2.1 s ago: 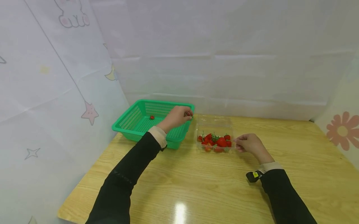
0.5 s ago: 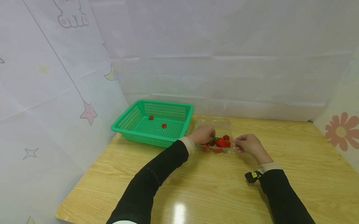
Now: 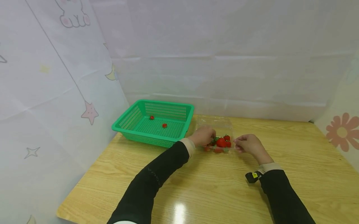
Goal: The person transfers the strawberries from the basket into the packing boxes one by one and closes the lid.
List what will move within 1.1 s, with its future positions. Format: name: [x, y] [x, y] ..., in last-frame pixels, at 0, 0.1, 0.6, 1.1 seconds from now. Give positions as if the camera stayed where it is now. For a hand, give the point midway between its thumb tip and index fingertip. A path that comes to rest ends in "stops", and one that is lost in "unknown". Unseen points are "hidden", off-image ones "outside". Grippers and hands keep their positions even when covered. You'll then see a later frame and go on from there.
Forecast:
left hand: [218, 139] [219, 139] [214, 131] [177, 117]

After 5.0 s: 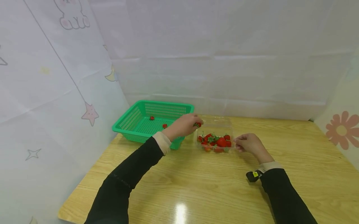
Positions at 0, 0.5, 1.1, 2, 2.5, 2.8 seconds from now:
strawberry with leafy green cap: [198, 124] [212, 136] [214, 141] stops
left hand: [204, 127] [216, 138] [218, 143] [219, 145] [217, 135] unknown

